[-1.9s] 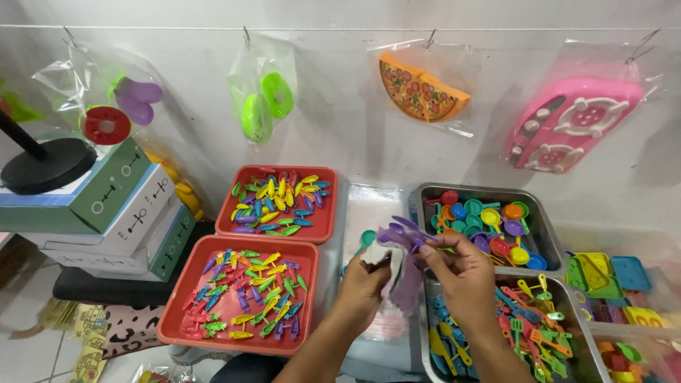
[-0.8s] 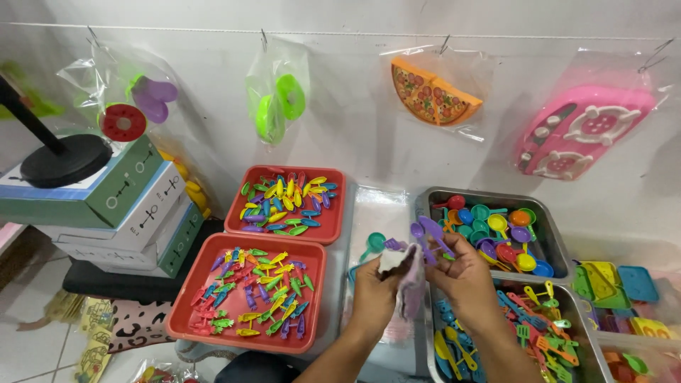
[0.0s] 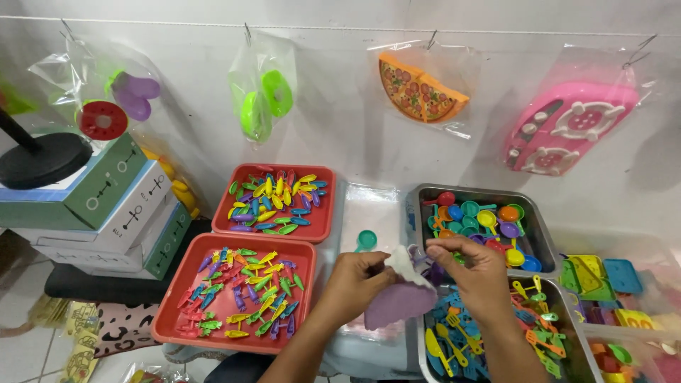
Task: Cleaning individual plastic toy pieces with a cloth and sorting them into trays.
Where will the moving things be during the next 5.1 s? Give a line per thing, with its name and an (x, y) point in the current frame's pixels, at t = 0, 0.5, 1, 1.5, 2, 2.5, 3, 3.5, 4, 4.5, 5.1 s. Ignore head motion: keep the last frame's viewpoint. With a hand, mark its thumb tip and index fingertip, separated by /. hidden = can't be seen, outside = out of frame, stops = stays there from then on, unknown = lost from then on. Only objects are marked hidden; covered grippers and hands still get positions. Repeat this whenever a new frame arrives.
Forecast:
purple cleaning cloth: (402, 294) (403, 281) (405, 290) (399, 291) (390, 280) (351, 262) (386, 288) (394, 295) (388, 297) (401, 313) (402, 296)
purple toy utensil set: (422, 260) (432, 249) (417, 253) (413, 245) (440, 237) (383, 253) stops
left hand: (392, 278)/(399, 268) (387, 259)/(395, 269) (394, 264)/(399, 267) (399, 271)/(403, 258) (383, 262)/(392, 247) (358, 248)/(352, 238) (385, 283)/(375, 255) (387, 283)/(389, 267) (388, 264)/(394, 270) (395, 271)/(397, 285) (393, 291)/(398, 260)
right hand: (429, 256)/(426, 246) (447, 247)/(441, 239) (425, 259)/(424, 248) (422, 265)/(419, 252) (451, 242)/(449, 234) (407, 271)/(407, 252) (413, 277)/(411, 270) (421, 293)/(403, 268) (418, 270)/(414, 257) (395, 292)/(404, 284) (416, 273)/(414, 260)

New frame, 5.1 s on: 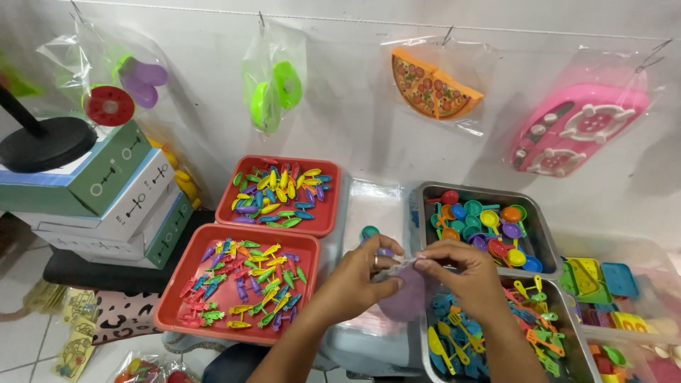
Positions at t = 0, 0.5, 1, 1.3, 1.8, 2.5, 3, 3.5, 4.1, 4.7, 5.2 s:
purple cleaning cloth: (405, 292) (405, 263) (396, 269) (393, 266) (419, 283) (444, 254) (444, 261) (419, 251) (386, 253) (390, 264) (401, 263)
small blue toy piece: hidden hidden hidden hidden hidden hidden hidden (402, 247) (376, 252) stops
left hand: (397, 287)/(403, 256) (389, 263)/(384, 250) (376, 266)/(377, 254) (378, 255)/(383, 229) (398, 286)/(390, 269) (299, 210)/(294, 202) (305, 210)/(302, 197) (404, 251)/(395, 230) (389, 255)/(373, 234) stops
right hand: (419, 269)/(418, 256) (438, 250)/(437, 246) (431, 263)/(439, 232) (438, 266)/(435, 231) (442, 275)/(435, 260) (455, 240)/(450, 235) (455, 246)/(447, 241) (434, 247)/(425, 239) (398, 266)/(388, 249) (398, 266)/(391, 250) (399, 271)/(394, 250)

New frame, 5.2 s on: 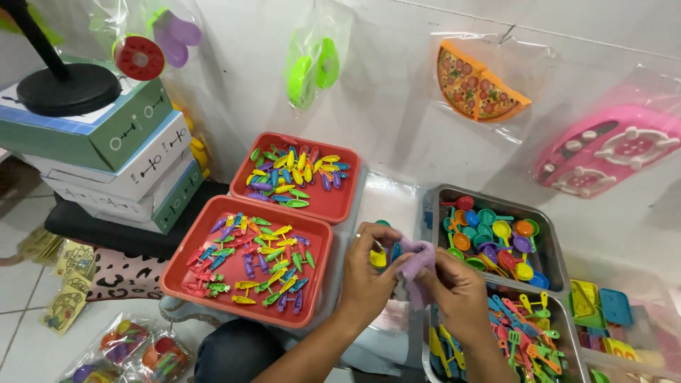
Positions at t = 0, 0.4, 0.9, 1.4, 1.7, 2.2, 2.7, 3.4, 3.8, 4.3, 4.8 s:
purple cleaning cloth: (417, 268) (434, 262) (427, 267) (433, 260) (434, 251) (433, 258) (448, 263) (448, 265) (468, 241) (481, 251) (463, 251)
small blue toy piece: (396, 252) (417, 259) (417, 259) (415, 251) (397, 235) (410, 247) (429, 257) (419, 257) hidden hidden hidden
left hand: (408, 256)/(395, 234) (417, 265)/(412, 241) (415, 261)/(413, 248) (413, 263)/(415, 243) (403, 249)/(400, 239) (416, 265)/(419, 255) (427, 276)/(432, 258) (411, 264)/(415, 249) (375, 236)/(373, 233) (374, 241)/(365, 227) (282, 271)/(273, 249)
right hand: (415, 276)/(411, 253) (440, 257)/(427, 247) (434, 260)/(424, 255) (441, 257)/(434, 246) (450, 254)/(441, 238) (430, 263)/(429, 245) (439, 271)/(434, 255) (449, 264)/(444, 247) (507, 237)/(480, 224) (520, 243)/(494, 229) (478, 245)/(472, 237)

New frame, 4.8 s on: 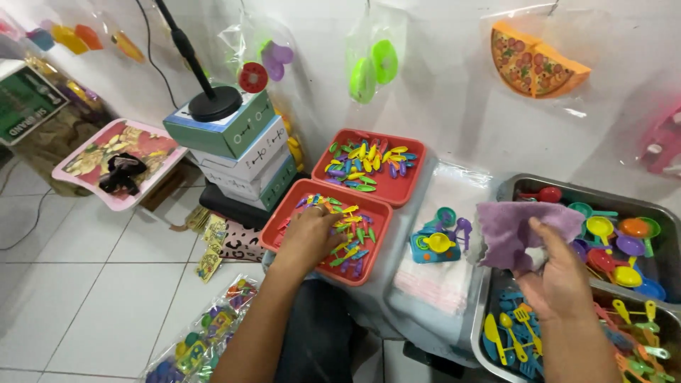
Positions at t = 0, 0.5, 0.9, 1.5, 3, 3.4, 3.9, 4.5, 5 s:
purple cleaning cloth: (521, 233) (504, 238) (517, 234) (462, 246) (456, 241) (455, 240) (469, 231) (465, 242) (498, 231)
small green toy piece: hidden hidden (392, 217) hidden hidden hidden hidden hidden (451, 209)
left hand: (344, 237)/(338, 219) (335, 238)/(328, 227) (398, 225)/(393, 210) (453, 225)/(458, 205) (432, 212)/(445, 189) (427, 210)/(448, 191) (446, 226)/(455, 199) (446, 232)/(453, 215) (444, 221)/(442, 213)
right hand: (539, 227)/(533, 219) (516, 230)/(514, 225) (546, 228)/(529, 226) (471, 237)/(468, 217) (473, 236)/(473, 227) (478, 233)/(475, 232) (487, 234)/(494, 220) (482, 232)/(481, 222) (520, 225)/(517, 212)

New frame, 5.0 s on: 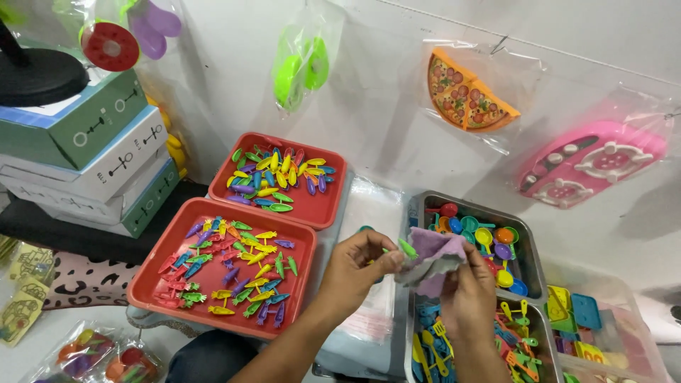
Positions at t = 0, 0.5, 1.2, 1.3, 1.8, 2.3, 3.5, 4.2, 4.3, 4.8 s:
purple cleaning cloth: (434, 260) (406, 284) (413, 282) (415, 284) (412, 280) (409, 275) (460, 255) (475, 253) (442, 265) (279, 179)
small green toy piece: (405, 249) (412, 249) (425, 249) (433, 250) (419, 248) (411, 248) (389, 235) hidden hidden hidden
left hand: (400, 263)/(395, 253) (402, 262)/(401, 257) (400, 257)/(411, 266) (402, 257)/(416, 273) (406, 269)/(410, 254) (398, 266)/(397, 258) (386, 242)/(386, 240) (397, 258)/(383, 216) (404, 276)/(387, 219) (263, 174)/(266, 167)
right hand: (455, 254)/(450, 239) (415, 275)/(415, 259) (415, 271)/(416, 257) (418, 270)/(420, 258) (424, 267)/(422, 253) (410, 278)/(425, 243) (483, 246)/(468, 233) (478, 244)/(482, 248) (453, 255)/(456, 255) (458, 253)/(459, 235)

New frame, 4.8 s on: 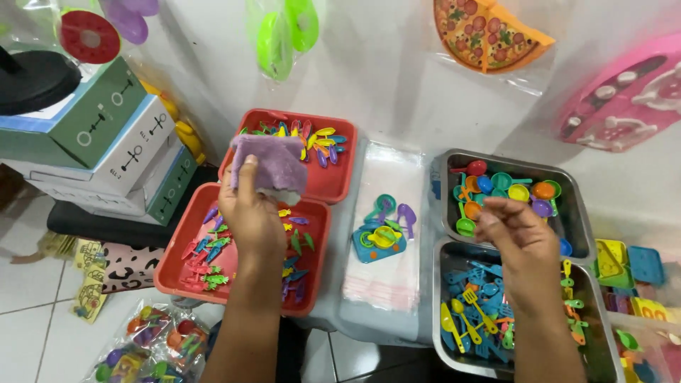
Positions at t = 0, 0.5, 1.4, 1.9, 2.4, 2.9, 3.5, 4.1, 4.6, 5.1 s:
purple cleaning cloth: (270, 165) (286, 166) (504, 181) (450, 170) stops
blue toy stove: (379, 246) (379, 246) (379, 246) (379, 246) (371, 246) (380, 226) (382, 229) (368, 232) (340, 236) (340, 236)
yellow toy pot: (384, 236) (376, 237) (367, 237) (367, 237) (385, 227) (417, 198) stops
clear plastic bag: hidden hidden hidden hidden hidden (381, 269) (380, 268) (388, 250) (334, 231) (332, 275)
left hand: (255, 162)/(259, 153) (267, 160)/(269, 161) (345, 201)/(342, 190) (346, 213)/(349, 199) (354, 223)/(359, 210) (356, 226)/(361, 210) (348, 246)/(375, 231) (372, 249)/(376, 245) (274, 216)/(286, 219) (299, 207)/(299, 237)
right hand: (483, 222)/(483, 201) (394, 255)/(382, 231) (515, 166)/(524, 166) (464, 170)/(500, 136) (383, 248)/(381, 234) (377, 251)/(384, 240) (390, 258)/(388, 253) (390, 240)/(389, 230) (389, 224)/(387, 216) (358, 295)/(350, 250)

